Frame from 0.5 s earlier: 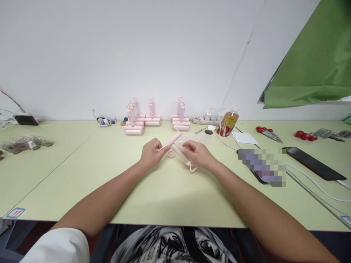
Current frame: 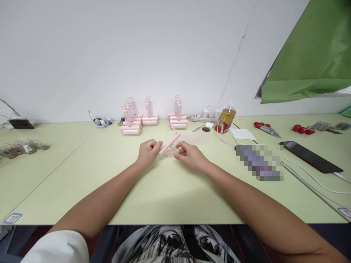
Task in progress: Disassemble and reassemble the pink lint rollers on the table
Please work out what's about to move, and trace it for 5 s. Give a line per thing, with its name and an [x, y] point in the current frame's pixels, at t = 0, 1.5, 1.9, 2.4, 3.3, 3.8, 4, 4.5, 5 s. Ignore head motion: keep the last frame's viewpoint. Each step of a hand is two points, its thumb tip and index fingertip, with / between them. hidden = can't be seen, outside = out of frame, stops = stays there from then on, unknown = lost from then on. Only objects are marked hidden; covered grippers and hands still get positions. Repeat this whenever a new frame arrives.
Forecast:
pink roller holder frame: [169, 143] [167, 159] [167, 160] [167, 161] [162, 147] [160, 145] [159, 144] [181, 145] [186, 151]
translucent pink handle with heart loop: [177, 150] [175, 154] [175, 155] [176, 155] [184, 142] [182, 153] [170, 167] [172, 177] [174, 168]
left hand: [162, 143]/[157, 152] [170, 158]/[169, 156] [171, 159]/[168, 156] [171, 160]/[168, 158] [164, 147]/[163, 146] [157, 146]/[159, 146] [156, 145]/[157, 144] [175, 145]/[176, 146] [180, 148]/[181, 148]
right hand: [174, 155]/[176, 151] [178, 161]/[171, 156] [179, 161]/[171, 157] [178, 162]/[170, 158] [185, 148]/[183, 143] [185, 159]/[183, 156] [174, 169]/[172, 169] [179, 182]/[177, 181] [177, 174]/[177, 172]

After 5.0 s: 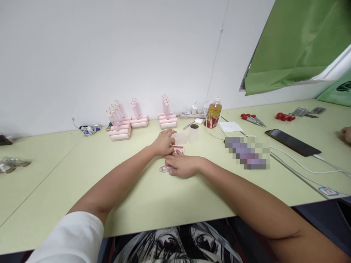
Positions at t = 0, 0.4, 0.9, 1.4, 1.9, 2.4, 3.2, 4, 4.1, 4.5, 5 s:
pink roller holder frame: [177, 150] [178, 146] [174, 146] [166, 148] stops
translucent pink handle with heart loop: [167, 169] [170, 160] [166, 158] [165, 153] [167, 152] [166, 153] [153, 149] [150, 150] [151, 150] [161, 143] [167, 147]
left hand: [172, 148]/[173, 147] [172, 143]/[175, 143] [167, 142]/[170, 142] [158, 154]/[163, 148] [165, 157]/[167, 152] [165, 158]/[165, 156] [153, 148]/[153, 148] [154, 150]/[153, 147] [154, 149]/[153, 145] [156, 152]/[152, 146] [161, 156]/[160, 149]
right hand: [170, 174]/[170, 172] [173, 166]/[173, 163] [170, 163]/[168, 161] [165, 153]/[164, 154] [167, 148]/[170, 155] [166, 152]/[170, 159] [199, 140]/[201, 141] [192, 138]/[197, 135] [192, 137]/[198, 135] [179, 135]/[183, 143] [177, 138]/[173, 137]

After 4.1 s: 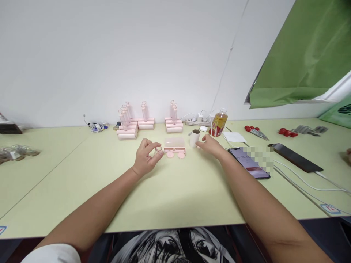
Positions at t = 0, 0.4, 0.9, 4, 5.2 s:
translucent pink handle with heart loop: [157, 151] [168, 145] [173, 150] [195, 143] [195, 143]
left hand: [161, 151]/[160, 147] [163, 153]/[160, 148] [167, 159]/[166, 152] [166, 157]/[166, 159] [172, 165]/[171, 157]
right hand: [197, 143]/[202, 142] [185, 140]/[188, 148] [183, 142]/[180, 141] unknown

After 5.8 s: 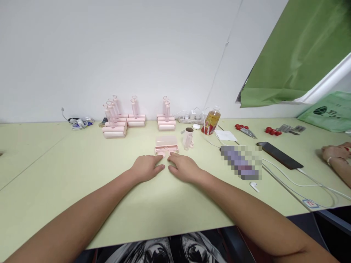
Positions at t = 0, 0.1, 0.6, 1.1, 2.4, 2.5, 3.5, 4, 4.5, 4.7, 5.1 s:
left hand: [163, 165]/[162, 158] [163, 165]/[162, 158] [163, 166]/[163, 159] [165, 167]/[163, 160] [164, 167]/[163, 160] [164, 167]/[163, 160] [161, 162]/[160, 166] [159, 158]/[162, 154] [156, 155]/[159, 151] [156, 155]/[158, 153] [157, 157]/[158, 155]
right hand: [171, 166]/[168, 162] [170, 167]/[168, 162] [170, 168]/[168, 162] [167, 169]/[168, 164] [167, 170]/[167, 165] [167, 170]/[167, 164] [167, 171]/[164, 160] [166, 171]/[164, 159] [161, 171]/[162, 158] stops

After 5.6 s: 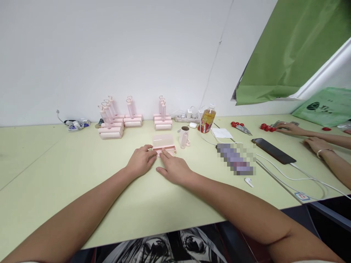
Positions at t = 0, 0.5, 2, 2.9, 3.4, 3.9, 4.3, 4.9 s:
white lint paper roll: [184, 135] [184, 135] [184, 135] [184, 136] [195, 126] [158, 162] [159, 162] [161, 162]
left hand: [155, 156]/[157, 155] [155, 157]/[158, 155] [156, 157]/[157, 148] [155, 156]/[152, 143] [155, 156]/[152, 143] [164, 168]/[162, 148] [163, 171]/[162, 159] [164, 172]/[164, 161]
right hand: [158, 169]/[159, 156] [161, 169]/[163, 163] [162, 172]/[157, 167] [190, 134]/[187, 128] [202, 127]/[202, 127] [168, 153]/[168, 161] [172, 160]/[169, 158] [171, 163]/[169, 164]

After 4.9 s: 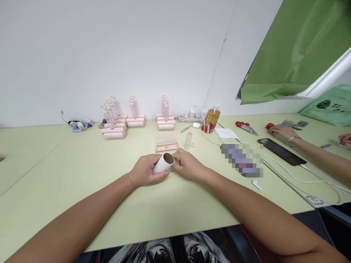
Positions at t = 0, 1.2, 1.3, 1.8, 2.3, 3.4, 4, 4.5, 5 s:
white lint paper roll: [164, 163] [162, 162] [162, 162] [162, 160] [153, 150] [150, 150] [159, 149] stops
round pink end cap: hidden [170, 155] [170, 155] [168, 153] [153, 139] [139, 147] hidden hidden hidden
round pink end cap: [162, 155] [162, 155] [162, 155] [162, 155] [162, 155] [176, 165] [172, 150] [174, 150] [172, 147]
left hand: [167, 173]/[168, 161] [168, 171]/[169, 156] [168, 171]/[169, 157] [167, 168]/[168, 154] [158, 156]/[148, 136] [138, 140]/[144, 143] [146, 144]/[151, 148] [152, 147]/[155, 151] [151, 144]/[153, 151]
right hand: [174, 164]/[172, 164] [171, 161]/[170, 157] [171, 161]/[170, 156] [175, 158]/[175, 149] [173, 159]/[167, 150] [176, 166]/[177, 166] [173, 155]/[175, 151] [174, 154]/[175, 147] [174, 154]/[176, 144]

